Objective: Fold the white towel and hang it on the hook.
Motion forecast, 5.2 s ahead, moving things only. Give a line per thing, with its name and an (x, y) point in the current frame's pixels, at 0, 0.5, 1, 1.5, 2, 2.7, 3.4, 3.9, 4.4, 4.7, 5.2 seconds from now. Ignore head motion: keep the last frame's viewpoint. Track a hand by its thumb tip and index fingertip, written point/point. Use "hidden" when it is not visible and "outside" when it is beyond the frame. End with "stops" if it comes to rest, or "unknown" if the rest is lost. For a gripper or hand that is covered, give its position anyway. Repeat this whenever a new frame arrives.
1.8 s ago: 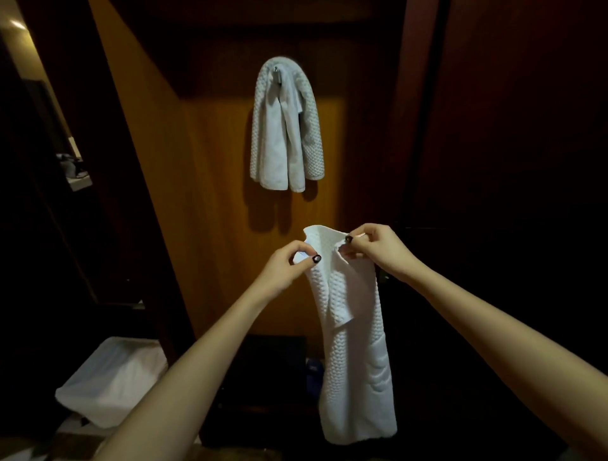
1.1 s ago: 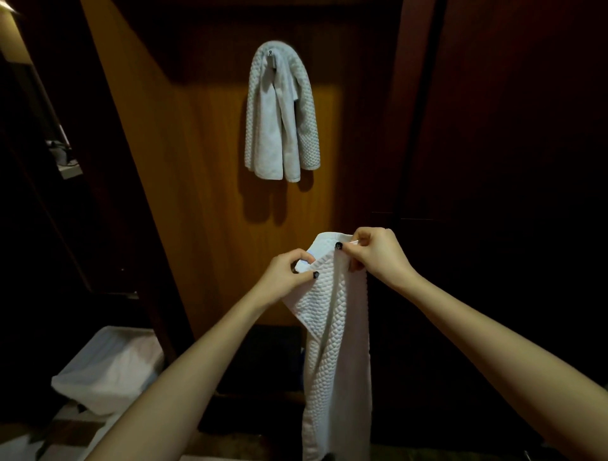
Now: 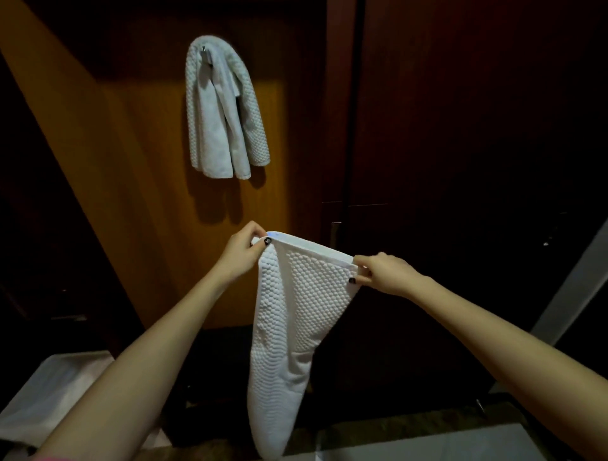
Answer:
white textured towel with embossed flower: (290, 337) (255, 331) (290, 326) (303, 324) (285, 347) (281, 348) (275, 339) (275, 330) (257, 329) (244, 326) (254, 322)
left hand: (269, 237)/(267, 241) (208, 232)/(206, 236) (216, 238)/(211, 239) (240, 247)/(237, 254) (276, 246)/(277, 252) (267, 241)/(271, 238) (275, 267)/(270, 239) (253, 227)/(252, 215) (247, 231)/(250, 219) (236, 227)/(240, 216) (222, 201)/(220, 198)
right hand: (351, 275)/(359, 272) (312, 248)/(323, 255) (318, 218)/(330, 222) (336, 231)/(341, 229) (308, 272)/(309, 263) (270, 250)/(275, 247) (265, 244)/(277, 241) (310, 226)/(304, 230) (289, 234)/(290, 217) (278, 234)/(280, 227) (267, 201)/(269, 177)

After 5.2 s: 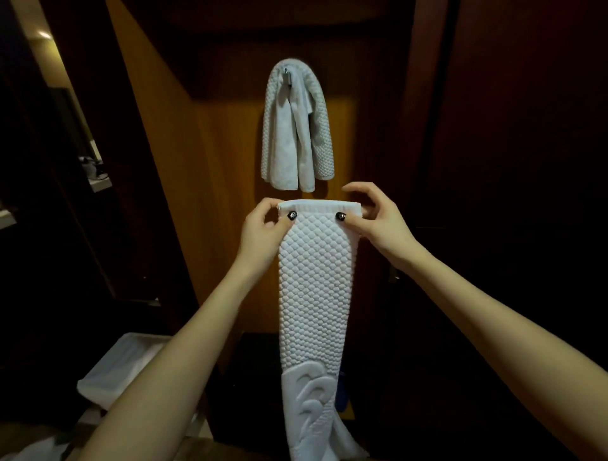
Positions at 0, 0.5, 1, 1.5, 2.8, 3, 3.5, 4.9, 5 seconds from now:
white textured towel with embossed flower: (313, 337) (350, 326) (335, 311) (364, 296) (361, 277) (367, 290) (369, 312) (375, 309) (374, 311)
left hand: (293, 214)/(293, 211) (332, 247)/(337, 243) (335, 208)/(338, 206) (349, 279)/(353, 275) (343, 291)/(346, 282) (360, 339)/(361, 325) (363, 255)/(357, 245) (356, 209)/(357, 212) (360, 212)/(369, 223)
right hand: (337, 217)/(342, 194) (364, 193)/(376, 154) (360, 235)/(349, 228) (373, 202)/(364, 198) (394, 196)/(394, 188) (400, 194)/(398, 186) (380, 221)/(373, 212) (389, 286)/(379, 279) (390, 280)/(380, 272)

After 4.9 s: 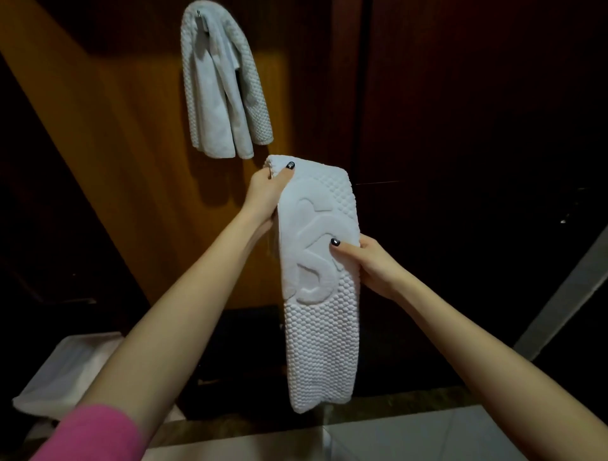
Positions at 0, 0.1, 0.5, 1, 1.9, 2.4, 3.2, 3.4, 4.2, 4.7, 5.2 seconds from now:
white textured towel with embossed flower: (320, 266) (320, 269) (322, 293) (311, 293) (312, 288) (348, 291) (250, 231) (225, 187) (184, 19) (191, 52) (196, 79)
left hand: (291, 168)/(294, 172) (296, 171)/(307, 182) (302, 250)/(313, 249) (304, 259)/(310, 247) (303, 260)/(307, 258) (341, 249)/(339, 236) (237, 237)/(245, 234) (217, 194)/(224, 191) (158, 12)/(170, 25) unknown
right hand: (330, 242)/(322, 237) (331, 236)/(322, 230) (343, 228)/(334, 226) (340, 234)/(332, 224) (337, 220)/(328, 218) (371, 236)/(374, 234) (285, 165)/(290, 154) (274, 130)/(278, 118) outside unknown

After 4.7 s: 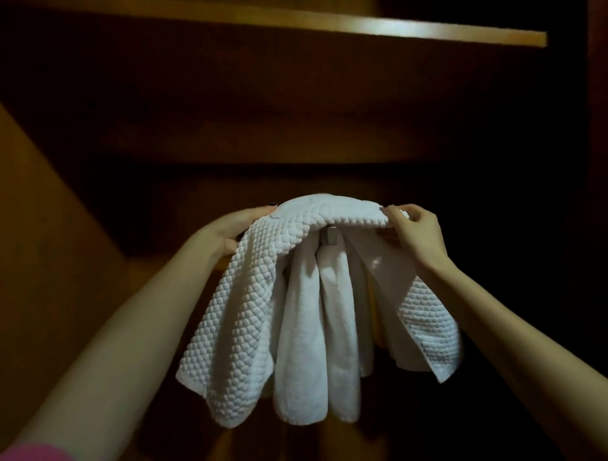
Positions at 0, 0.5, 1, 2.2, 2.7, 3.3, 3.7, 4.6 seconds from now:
white textured towel with embossed flower: (314, 276) (303, 307) (330, 312) (348, 311) (341, 322) (341, 322) hidden hidden

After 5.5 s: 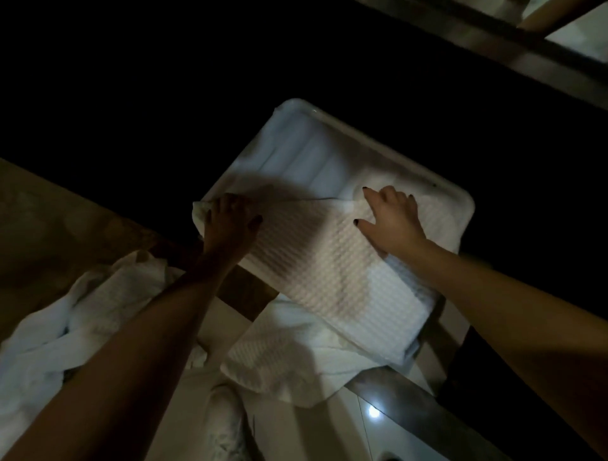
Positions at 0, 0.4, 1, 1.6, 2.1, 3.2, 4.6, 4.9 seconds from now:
white textured towel with embossed flower: (333, 285) (329, 303) outside hidden hidden hidden hidden hidden
left hand: (259, 216)/(245, 198) (250, 248)/(237, 235) unknown
right hand: (356, 219)/(367, 190) (358, 241)/(377, 253) unknown

